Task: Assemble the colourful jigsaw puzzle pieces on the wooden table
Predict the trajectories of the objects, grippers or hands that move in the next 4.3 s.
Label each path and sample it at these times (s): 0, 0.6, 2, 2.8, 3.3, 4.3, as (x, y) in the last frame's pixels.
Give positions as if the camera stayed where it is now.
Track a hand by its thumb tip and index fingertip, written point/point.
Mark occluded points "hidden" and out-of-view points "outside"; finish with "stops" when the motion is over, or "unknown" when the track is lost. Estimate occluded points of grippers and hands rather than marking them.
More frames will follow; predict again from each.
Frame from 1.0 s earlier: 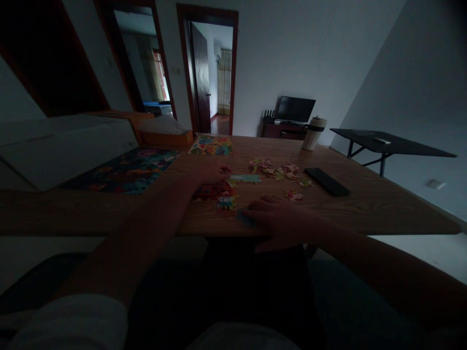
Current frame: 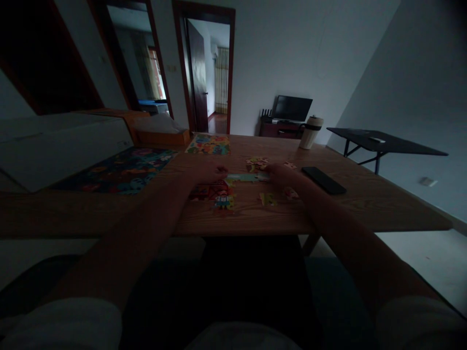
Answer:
right hand: (270, 176)/(262, 170) (262, 181)/(259, 179) (273, 176)/(271, 176) (261, 168)/(263, 161) (271, 162)/(269, 156) (273, 166)/(272, 168)

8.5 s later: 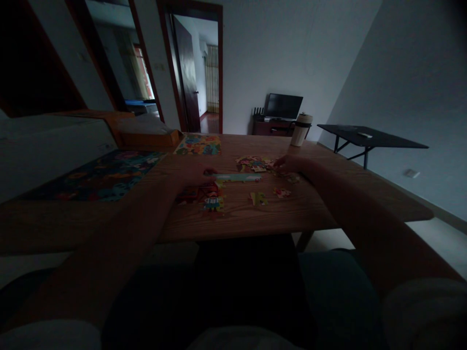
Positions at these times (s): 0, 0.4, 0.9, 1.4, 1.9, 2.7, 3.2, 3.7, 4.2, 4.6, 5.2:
small green puzzle piece: (293, 179) (295, 179) (297, 180) (299, 180) (300, 181) (256, 182) stops
left hand: (214, 178)/(216, 176) (214, 179)/(217, 175) (215, 180)/(218, 176) (216, 179)/(218, 177) (215, 180)/(219, 176) (216, 180)/(219, 176) (215, 179)/(218, 176) (215, 180)/(218, 176) (220, 176)/(224, 175) (263, 217)/(262, 216) (252, 230)/(257, 233)
right hand: (278, 172)/(273, 171) (285, 167)/(285, 164) (291, 176)/(290, 171) unknown

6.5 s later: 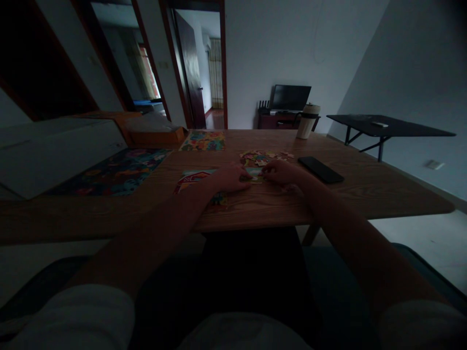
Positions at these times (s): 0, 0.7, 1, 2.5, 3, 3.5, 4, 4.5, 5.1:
light green puzzle piece with dark back: hidden hidden hidden hidden hidden hidden (275, 165) (263, 156) (238, 175)
left hand: (251, 185)/(251, 181) (251, 185)/(246, 187) (252, 185)/(247, 185) (213, 169)/(213, 170) (211, 171)/(214, 170) (212, 171)/(214, 169) (212, 171)/(213, 170) (213, 172)/(216, 171) (236, 183)/(236, 180)
right hand: (265, 177)/(262, 177) (267, 170)/(264, 171) (286, 153)/(283, 153) (285, 161)/(288, 160) (290, 164)/(290, 163) (284, 166)/(288, 164) (275, 167)/(275, 162) (266, 157)/(266, 160) (247, 178)/(241, 174)

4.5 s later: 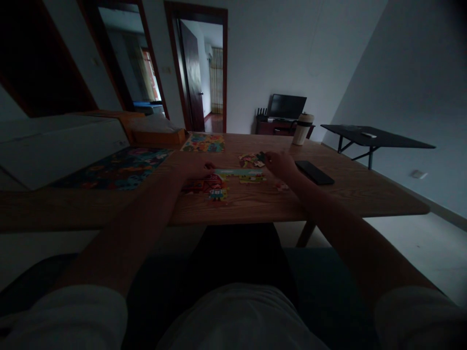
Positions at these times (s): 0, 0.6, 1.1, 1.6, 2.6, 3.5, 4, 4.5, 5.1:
pink and orange puzzle piece: hidden hidden hidden hidden (279, 162) (273, 169) (260, 172) (256, 178) (254, 176)
light green puzzle piece with dark back: (261, 157) (237, 175) (237, 174) (237, 174) hidden hidden hidden hidden hidden
left hand: (213, 171)/(216, 171) (235, 182)/(235, 180) (235, 182)/(236, 183) (232, 177)/(234, 175) (228, 180)/(230, 177) (219, 178)/(222, 174) stops
right hand: (263, 159)/(263, 162) (245, 177)/(240, 174) (254, 167)/(248, 168) (257, 164)/(254, 162) (279, 165)/(276, 159) (270, 174)/(270, 169) (261, 171)/(257, 171) (258, 176)/(251, 172) (247, 184)/(246, 184)

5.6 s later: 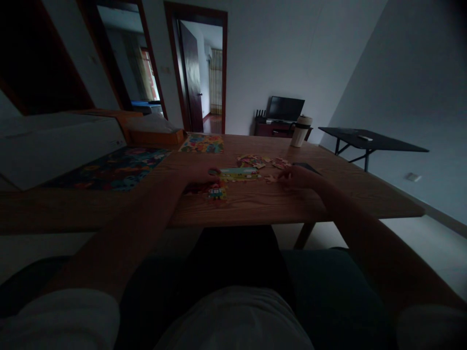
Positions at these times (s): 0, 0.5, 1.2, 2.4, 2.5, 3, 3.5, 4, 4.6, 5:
pink and red puzzle piece: hidden (279, 192) (237, 186) (233, 186) (232, 187) stops
right hand: (276, 184)/(276, 185) (282, 198)/(274, 198) (240, 188)/(234, 187) (231, 190)/(232, 190) (232, 190)/(232, 187) (229, 189)/(229, 190) (259, 157)/(254, 158) (257, 171)/(260, 169) (248, 168)/(251, 160) (232, 206)/(228, 193)

